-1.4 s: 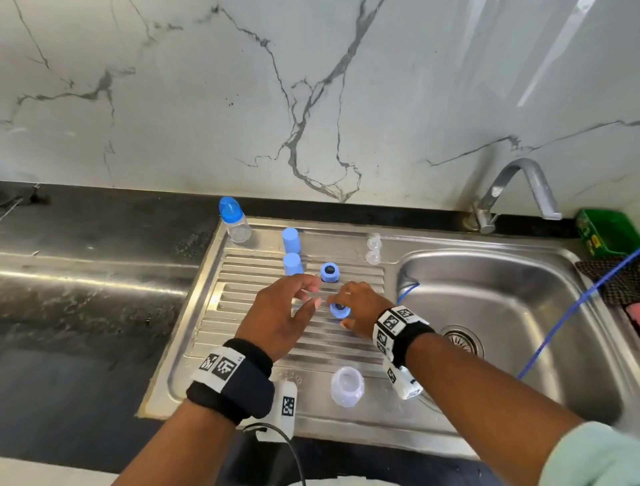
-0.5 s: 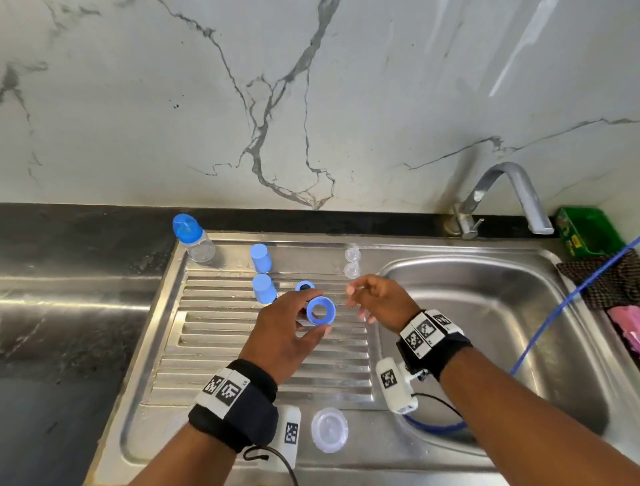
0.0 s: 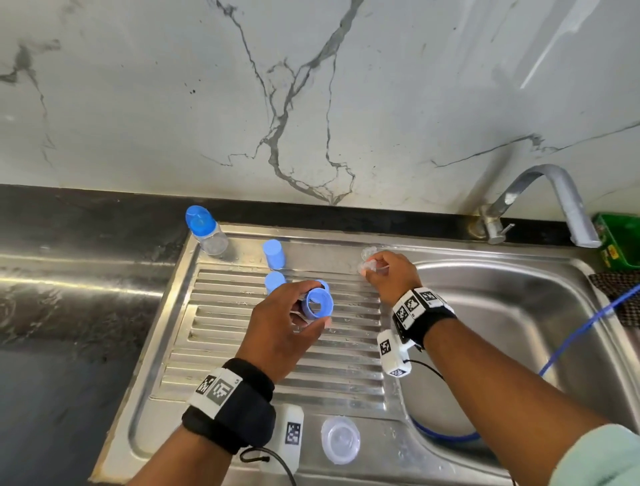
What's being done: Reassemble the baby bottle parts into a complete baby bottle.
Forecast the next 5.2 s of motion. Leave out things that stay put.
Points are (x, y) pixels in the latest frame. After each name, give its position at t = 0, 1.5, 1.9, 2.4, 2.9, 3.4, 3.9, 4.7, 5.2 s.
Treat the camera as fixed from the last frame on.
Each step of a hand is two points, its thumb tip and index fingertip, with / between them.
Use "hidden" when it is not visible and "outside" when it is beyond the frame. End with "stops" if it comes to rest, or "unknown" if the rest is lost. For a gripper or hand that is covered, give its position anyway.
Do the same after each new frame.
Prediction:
blue screw ring: (318, 303) (372, 359) (381, 354) (383, 355) (378, 358) (382, 355) (383, 357) (382, 359) (383, 364)
clear silicone nipple: (368, 267) (374, 357) (382, 356) (382, 357) (378, 361) (381, 356) (382, 359) (383, 361) (383, 366)
left hand: (327, 321)/(323, 289) (395, 389)/(375, 340) (377, 351)/(371, 334) (377, 355)/(373, 340) (375, 347)/(374, 345) (376, 355)/(379, 343) (376, 353)/(378, 344) (380, 361)/(382, 347) (380, 351)/(379, 348)
right hand: (364, 270)/(370, 261) (389, 343)/(387, 324) (388, 346)/(386, 342) (380, 354)/(381, 344) (385, 345)/(383, 346) (380, 354)/(385, 342) (391, 349)/(388, 347) (393, 354)/(388, 348) (389, 351)/(390, 352)

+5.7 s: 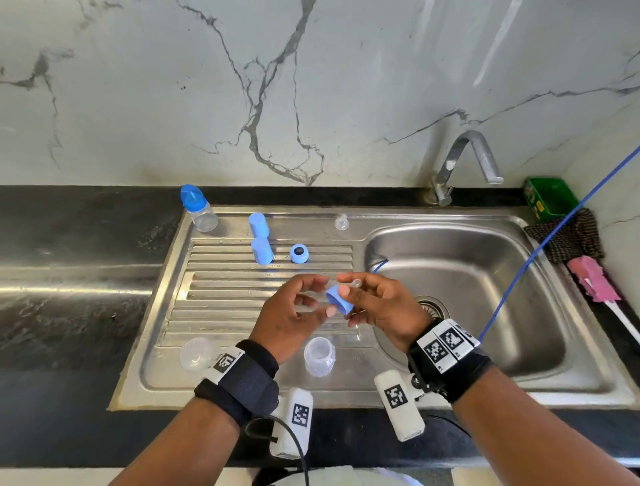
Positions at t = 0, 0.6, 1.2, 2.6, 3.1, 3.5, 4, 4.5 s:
blue screw ring: (339, 300) (339, 312) (372, 298) (307, 269) (200, 232) (178, 236) (183, 230) (264, 247)
clear silicone nipple: (353, 287) (356, 303) hidden (325, 269) (212, 221) (188, 226) (194, 219) hidden
clear baby bottle body: (319, 357) (322, 337) (342, 302) (278, 281) (174, 247) (155, 253) (162, 248) (239, 258)
light blue bottle cap: (258, 224) (258, 224) (258, 224) (258, 224) (258, 224) (256, 225) (232, 203) (287, 237)
left hand: (333, 310)/(325, 287) (335, 352)/(327, 315) (342, 321)/(360, 278) (286, 300)/(291, 255) (187, 263)/(177, 219) (170, 267)/(158, 227) (179, 263)/(166, 221) (252, 278)/(250, 230)
right hand: (344, 291)/(338, 283) (341, 324)/(338, 294) (371, 274)/(375, 288) (292, 274)/(300, 260) (263, 212)/(265, 211) (252, 225)/(248, 207) (240, 214)/(236, 190) (298, 251)/(290, 223)

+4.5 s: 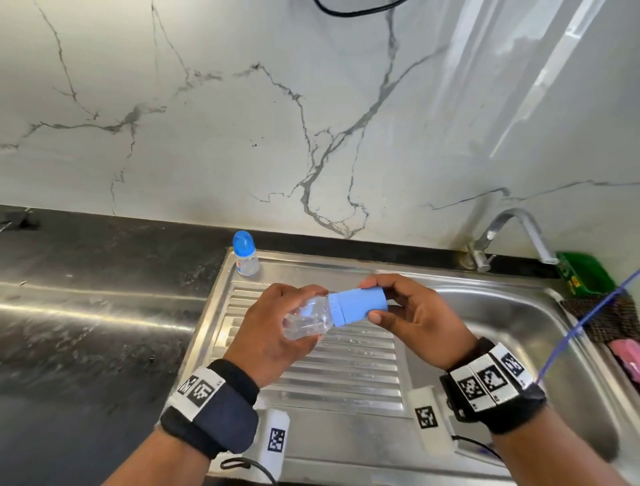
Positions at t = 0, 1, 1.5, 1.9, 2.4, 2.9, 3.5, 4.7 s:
blue screw ring: (336, 310) (325, 300) (272, 254) stops
clear baby bottle body: (308, 318) (296, 320) (272, 268) stops
light blue bottle cap: (363, 304) (346, 287) (275, 239) (268, 240) stops
clear baby bottle body: (248, 415) (248, 415) (248, 415) (248, 415) (248, 415) (268, 387) (347, 411) (352, 420)
left hand: (321, 340)/(328, 293) (308, 341)/(289, 289) (216, 323)/(213, 294) (201, 325)/(201, 299) (214, 333)/(221, 314) (257, 360)/(256, 338) (350, 436)/(359, 393) (317, 340)/(320, 318)
right hand: (372, 318)/(367, 290) (326, 298)/(331, 291) (264, 253)/(279, 239) (259, 255)/(275, 243) (249, 338)/(256, 312) (282, 403)/(282, 362) (404, 405)/(406, 370) (336, 312)/(333, 296)

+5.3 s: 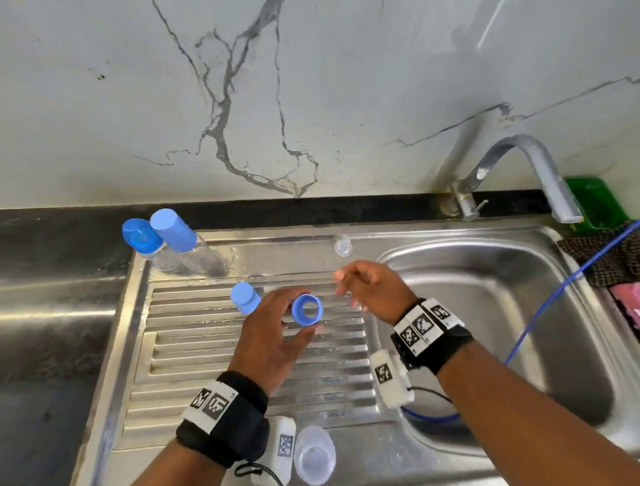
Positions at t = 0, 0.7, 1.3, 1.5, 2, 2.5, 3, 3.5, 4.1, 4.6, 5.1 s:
blue screw ring: (307, 310) (281, 319) (323, 354) (330, 361) (334, 381) (338, 380) (324, 388) (321, 384) (309, 393) (304, 386) (310, 403)
clear silicone nipple: (343, 246) (342, 262) (370, 345) (359, 368) (336, 384) (338, 382) (324, 387) (322, 389) (309, 393) (316, 393) (324, 394)
left hand: (318, 329)/(310, 297) (295, 338)/(286, 307) (333, 373)/(331, 347) (341, 381)/(338, 348) (345, 396)/(343, 359) (346, 401)/(336, 364) (316, 379)/(317, 370) (319, 395)/(314, 372) (297, 379)/(296, 382) (312, 399)/(315, 362) (295, 400)/(329, 380)
right hand: (338, 272)/(338, 277) (347, 256)/(337, 254) (375, 332)/(356, 342) (358, 359)/(338, 359) (344, 384)/(350, 371) (333, 376)/(346, 367) (330, 377)/(329, 378) (323, 389)/(329, 378) (322, 374)/(315, 379) (328, 377)/(318, 374) (335, 391)/(328, 376)

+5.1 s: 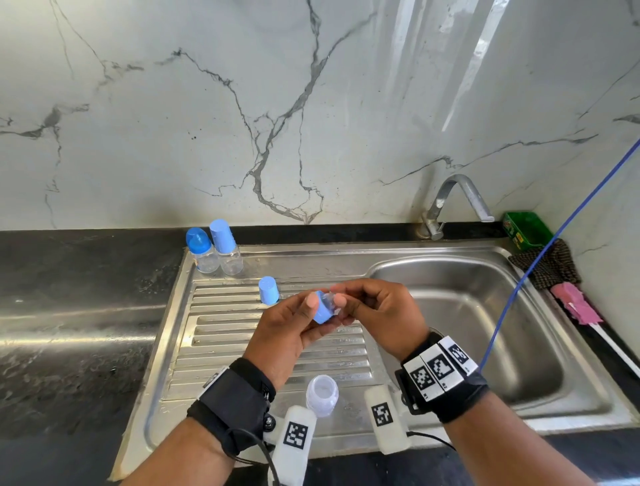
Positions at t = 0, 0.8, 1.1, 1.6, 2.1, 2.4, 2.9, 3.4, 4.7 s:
blue screw ring: (322, 308) (326, 328) (338, 333) (347, 340) (342, 339) (344, 334) (333, 331) (307, 329) (265, 317)
clear silicone nipple: (331, 302) (344, 319) (356, 328) (363, 331) (362, 335) (358, 332) (351, 328) hidden hidden
clear baby bottle body: (322, 395) (322, 395) (322, 395) (317, 358) (320, 348) (322, 344) (311, 338) (287, 337) (244, 327)
light blue bottle cap: (268, 291) (268, 291) (268, 291) (268, 291) (268, 291) (268, 291) (268, 291) (268, 291) (287, 308)
left hand: (314, 298)/(333, 297) (314, 301)/(342, 329) (287, 392)/(312, 359) (333, 377)/(330, 339) (334, 362)/(337, 319) (332, 357)/(336, 314) (320, 356)/(319, 318) (292, 355)/(290, 317) (259, 343)/(256, 306)
right hand: (337, 303)/(333, 291) (336, 342)/(333, 309) (344, 344)/(345, 319) (356, 353)/(347, 322) (350, 352)/(343, 322) (347, 326)/(345, 332) (331, 335)/(332, 319) (302, 317)/(301, 330) (297, 322)/(290, 295)

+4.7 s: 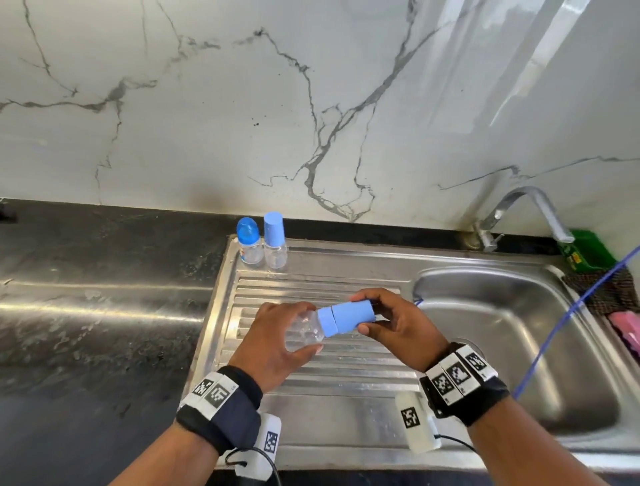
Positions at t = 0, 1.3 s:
blue screw ring: (327, 321) (323, 247)
clear baby bottle body: (303, 329) (314, 257)
light blue bottle cap: (353, 315) (331, 233)
left hand: (320, 348)/(317, 308) (296, 311)/(284, 279)
right hand: (360, 329)/(355, 301) (314, 252)/(329, 243)

